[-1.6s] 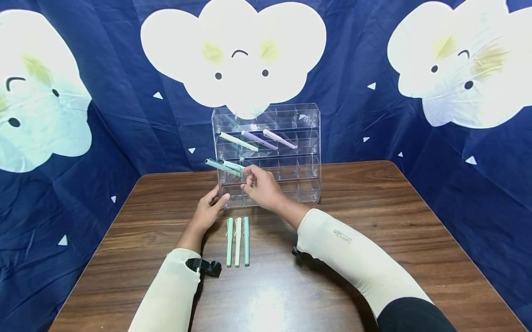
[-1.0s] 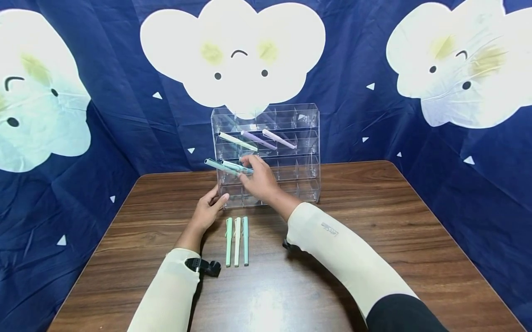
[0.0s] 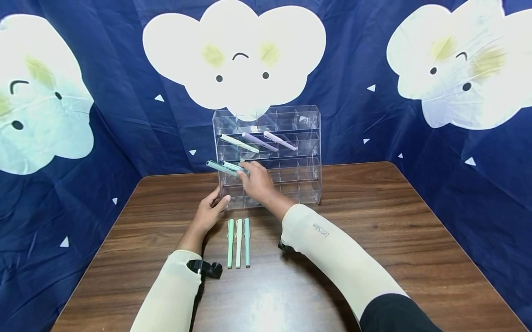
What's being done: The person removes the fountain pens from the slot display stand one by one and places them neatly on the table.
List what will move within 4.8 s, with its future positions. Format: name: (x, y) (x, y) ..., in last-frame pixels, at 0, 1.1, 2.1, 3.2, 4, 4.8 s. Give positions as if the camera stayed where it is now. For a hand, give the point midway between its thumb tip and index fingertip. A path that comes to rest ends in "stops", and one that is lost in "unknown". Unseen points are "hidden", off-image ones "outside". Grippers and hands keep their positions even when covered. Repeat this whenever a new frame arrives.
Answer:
pale blue and white fountain pen: (238, 169) (241, 154) (247, 168) (256, 218) (257, 235) (258, 237)
right hand: (230, 166) (233, 155) (238, 173) (245, 203) (246, 220) (247, 223)

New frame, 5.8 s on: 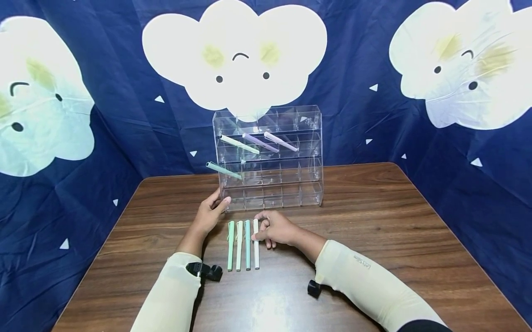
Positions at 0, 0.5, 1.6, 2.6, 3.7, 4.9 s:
right hand: (245, 229) (245, 230) (246, 227) (236, 209) (218, 172) (211, 171)

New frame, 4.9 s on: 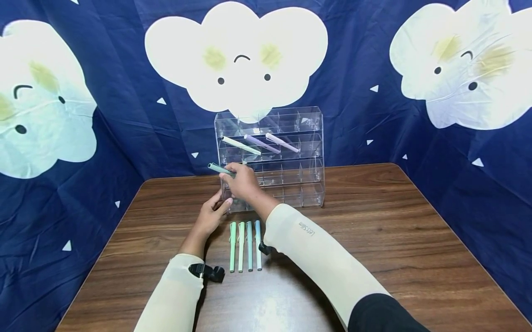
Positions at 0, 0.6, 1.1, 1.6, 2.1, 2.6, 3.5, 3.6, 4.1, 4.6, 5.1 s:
teal fountain pen: (225, 172) (225, 166) (223, 156) (225, 149) (227, 156) (247, 188) (266, 214) (266, 215) (269, 230) (269, 236) (268, 239)
right hand: (213, 172) (214, 167) (212, 157) (213, 150) (221, 152) (233, 172) (250, 195) (252, 197) (257, 213) (257, 221) (258, 224)

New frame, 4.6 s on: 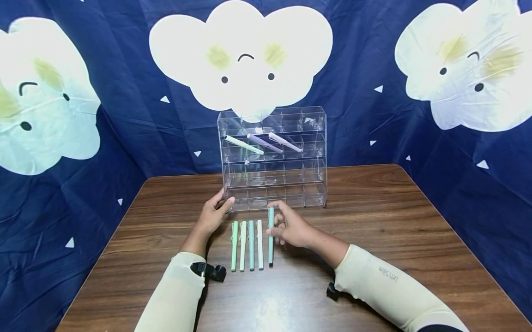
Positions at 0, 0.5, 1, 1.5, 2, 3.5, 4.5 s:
right hand: (259, 220) (259, 224) (257, 228) (256, 229) (256, 229) (259, 221) (267, 185)

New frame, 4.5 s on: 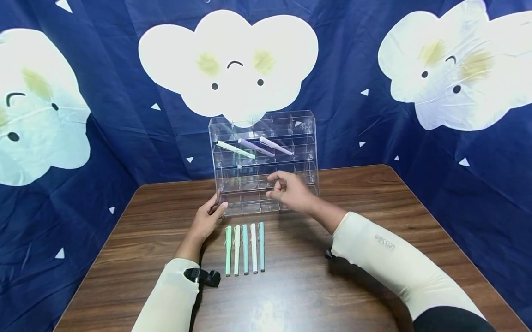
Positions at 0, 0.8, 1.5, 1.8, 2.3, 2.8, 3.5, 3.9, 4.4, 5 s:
pale pink fountain pen: (276, 146) (276, 146) (275, 146) (275, 146) (275, 146) (274, 145) (275, 137) (272, 131) (271, 132) (275, 165)
right hand: (259, 188) (268, 145) (266, 144) (265, 145) (264, 145) (264, 145) (266, 137) (264, 131) (262, 127) (262, 147)

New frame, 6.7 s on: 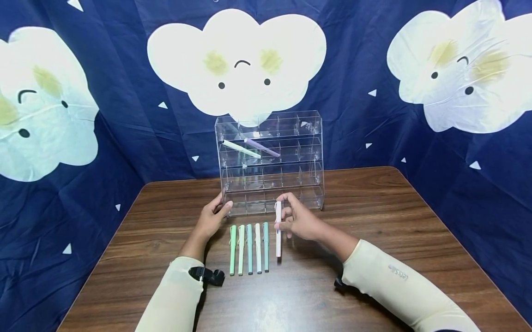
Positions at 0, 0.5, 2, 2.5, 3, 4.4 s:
pale pink fountain pen: (278, 230) (278, 239) (275, 245) stops
right hand: (269, 215) (268, 224) (265, 232) (265, 232) (264, 229) (270, 214)

